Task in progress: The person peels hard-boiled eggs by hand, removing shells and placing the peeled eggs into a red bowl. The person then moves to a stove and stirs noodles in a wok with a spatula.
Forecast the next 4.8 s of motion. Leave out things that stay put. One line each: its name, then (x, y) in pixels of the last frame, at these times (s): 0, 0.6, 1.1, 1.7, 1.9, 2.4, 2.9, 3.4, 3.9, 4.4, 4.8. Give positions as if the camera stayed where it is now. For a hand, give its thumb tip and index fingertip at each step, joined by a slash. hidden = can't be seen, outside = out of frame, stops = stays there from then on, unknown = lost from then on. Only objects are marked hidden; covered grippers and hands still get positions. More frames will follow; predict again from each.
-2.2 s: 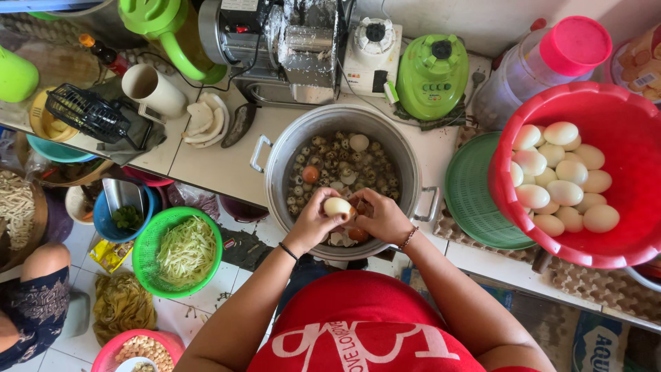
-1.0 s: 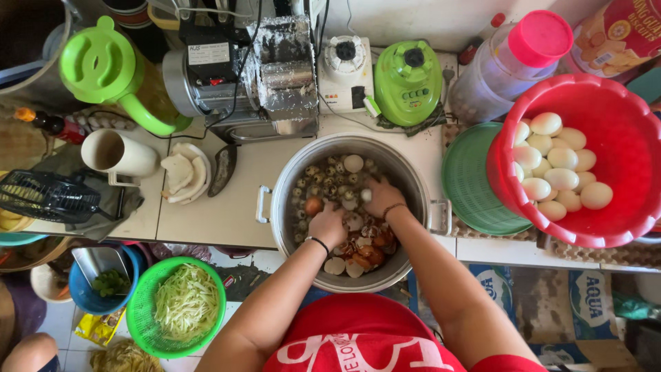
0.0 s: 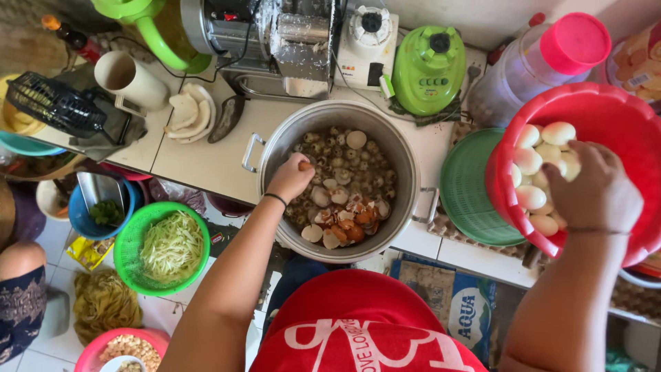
hard-boiled chicken egg: (304, 165) (287, 192) (289, 200) (294, 202) (296, 204) (298, 205) (304, 206) (311, 186) (313, 189) stops
handful of brown eggshell pieces: (354, 220) (351, 222) (349, 224) (361, 203) (360, 200) (357, 214) (354, 217) (373, 199) (371, 188) (373, 199) (373, 203)
left hand: (312, 168)/(309, 161) (282, 194)/(287, 177) (286, 202)/(289, 186) (290, 205)/(295, 188) (291, 206)/(295, 190) (294, 207)/(299, 191) (301, 206)/(307, 190) (315, 189)/(314, 179) (340, 182)/(328, 160) (347, 227)/(351, 224) (360, 231)/(362, 225)
right hand: (536, 169)/(561, 143) (328, 239)/(314, 218) (368, 236)/(360, 217) (343, 240)/(332, 236) (359, 243)/(357, 241) (361, 212)/(356, 189) (365, 235)/(352, 210) (381, 215)/(368, 187) (376, 208)/(370, 176) (389, 206)/(378, 182) (388, 206)/(375, 188)

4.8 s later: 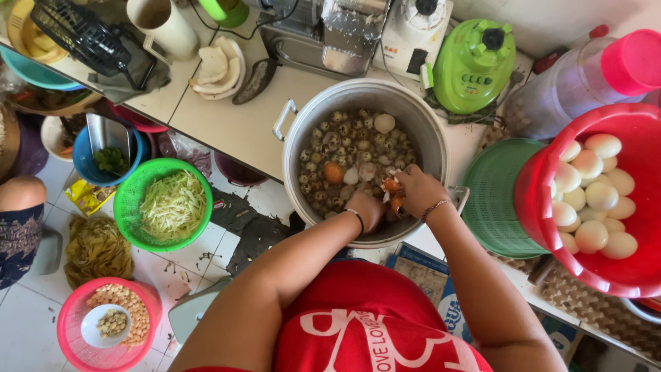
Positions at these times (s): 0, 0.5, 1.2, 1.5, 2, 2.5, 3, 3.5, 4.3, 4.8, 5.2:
hard-boiled chicken egg: (334, 173) (318, 170) (325, 157) (332, 157) (325, 154) (342, 173) (343, 178) (344, 185) (343, 183) (345, 189) (344, 191)
hard-boiled chicken egg: hidden hidden (359, 144) (349, 138) (361, 124) (355, 137) stops
handful of brown eggshell pieces: (393, 193) (367, 203) (388, 198) (397, 195) stops
left hand: (372, 219)/(374, 213) (318, 163)/(324, 152) (318, 140)/(328, 145) (327, 137)/(336, 144) (333, 151)/(332, 146) (351, 169)/(350, 165) (351, 157)/(351, 167) (351, 162)/(348, 175) (353, 156)/(355, 170) (359, 177)/(346, 178) (360, 177)/(349, 177)
right hand: (407, 199)/(397, 178) (375, 226)/(371, 201) (349, 160)/(367, 134) (345, 156)/(362, 125) (357, 139)/(371, 124) (350, 180)/(354, 174) (362, 180)/(361, 172) (363, 187)/(361, 176) (363, 191)/(363, 181) (354, 197)/(362, 189) (361, 195)/(363, 183)

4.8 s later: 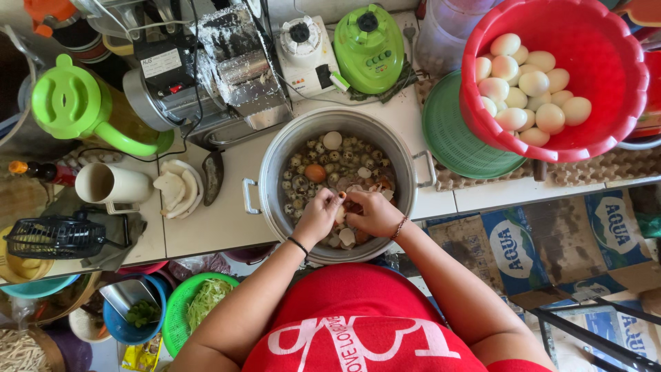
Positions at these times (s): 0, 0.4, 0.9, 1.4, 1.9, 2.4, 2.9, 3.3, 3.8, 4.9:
hard-boiled chicken egg: (340, 211) (340, 213) (340, 197) (347, 197) (341, 198) (333, 199) (340, 189) (341, 191) (340, 194) (340, 201)
left hand: (342, 196)/(334, 203) (343, 196)/(335, 200) (339, 184)/(342, 188) (354, 190)/(350, 186) (337, 181)/(340, 187) (319, 175)/(338, 189) (337, 180)/(341, 182) (339, 181)/(341, 181) (341, 182)/(341, 182) (339, 182)/(344, 191)
right hand: (348, 216)/(350, 205) (352, 210)/(348, 200) (349, 204)/(345, 195) (357, 201)/(353, 194) (348, 202)/(348, 190) (355, 199)/(350, 190) (343, 200)/(349, 189) (348, 201)/(350, 190) (353, 201)/(354, 190) (355, 203)/(352, 193)

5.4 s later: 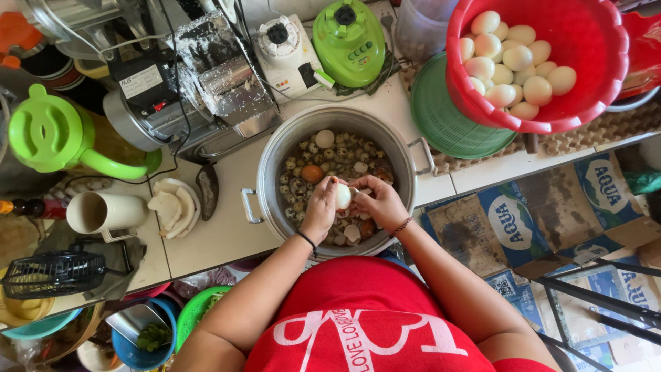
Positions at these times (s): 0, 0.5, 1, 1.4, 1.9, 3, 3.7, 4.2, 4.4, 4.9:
hard-boiled chicken egg: (341, 196) (331, 194) (339, 205) (334, 197) (329, 180) (539, 62) hidden hidden hidden hidden
hard-boiled chicken egg: (312, 174) (312, 174) (312, 174) (312, 174) (312, 174) (312, 174) (312, 174) (313, 170) (325, 183) (415, 171)
left hand: (332, 179)/(345, 189) (340, 206)/(336, 180) (346, 215)/(343, 193) (339, 201)/(335, 188) (338, 186)/(328, 176) (343, 191)/(343, 179) (313, 200)/(311, 191) (316, 176)/(305, 162) (330, 190)/(314, 176) (327, 218)/(317, 202)
right hand: (353, 195)/(351, 189) (360, 200)/(355, 194) (355, 205)/(352, 191) (362, 201)/(354, 188) (362, 224)/(352, 213) (529, 75)/(529, 48) (501, 64)/(493, 65) (366, 203)/(340, 188) (346, 203)/(323, 175) (411, 188)/(408, 161)

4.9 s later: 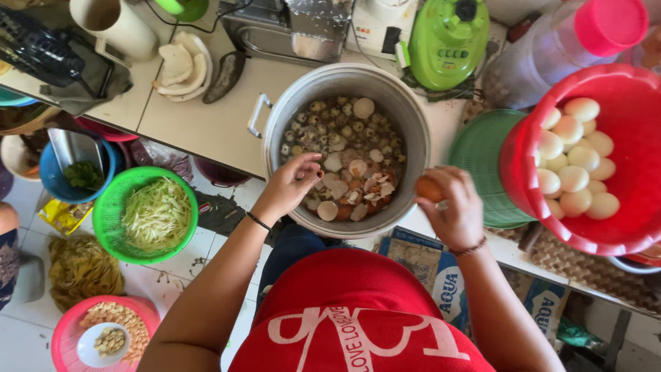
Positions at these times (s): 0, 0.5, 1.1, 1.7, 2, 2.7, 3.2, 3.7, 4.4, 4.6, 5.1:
hard-boiled chicken egg: (431, 188) (454, 184) (479, 180) (366, 180) (347, 177) (347, 184) (340, 187) (348, 187) (349, 188) (352, 189) (342, 176)
left hand: (321, 175)/(320, 155) (347, 184)/(348, 169) (354, 183)/(355, 169) (370, 187)/(369, 164) (350, 178)/(347, 165) (347, 181)/(348, 171) (330, 170)/(339, 176) (338, 176)/(343, 179) (347, 173)/(344, 184) (351, 175)/(343, 185) (336, 167)/(335, 167)
right hand: (415, 201)/(433, 174) (449, 191)/(461, 171) (500, 169)/(477, 161) (383, 159)/(363, 167) (361, 183)/(359, 163) (365, 186)/(357, 171) (366, 185)/(355, 175) (359, 190)/(357, 174) (359, 195)/(355, 173) (363, 194)/(356, 175) (359, 183)/(353, 174)

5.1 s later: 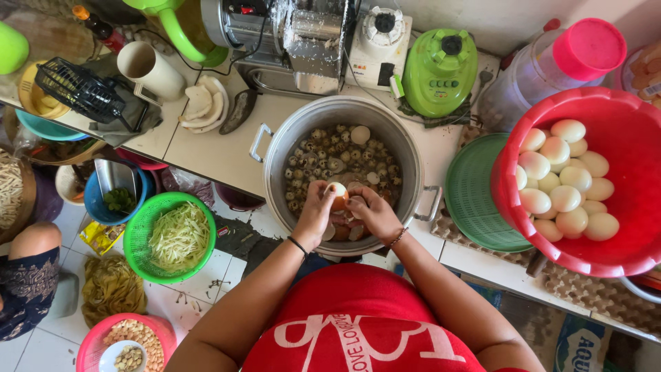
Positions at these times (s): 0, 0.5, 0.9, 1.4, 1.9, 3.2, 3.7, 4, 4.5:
hard-boiled chicken egg: (337, 195) (340, 201) (339, 199) (339, 199) (327, 200) (332, 200) (317, 196) (317, 190) (354, 167)
left hand: (330, 187)/(332, 187) (348, 202)/(339, 188) (331, 191)/(335, 186) (333, 193)/(336, 190) (309, 183)/(331, 192) (339, 207)/(339, 193) (312, 194)/(315, 183) (314, 185)/(315, 177) (327, 186)/(328, 178)
right hand: (353, 202)/(349, 195) (349, 204)/(348, 194) (353, 204)/(348, 196) (347, 207)/(347, 198) (355, 207)/(352, 197) (348, 209)/(344, 190) (354, 200)/(344, 186) (349, 206)/(342, 185) (353, 177)/(350, 155)

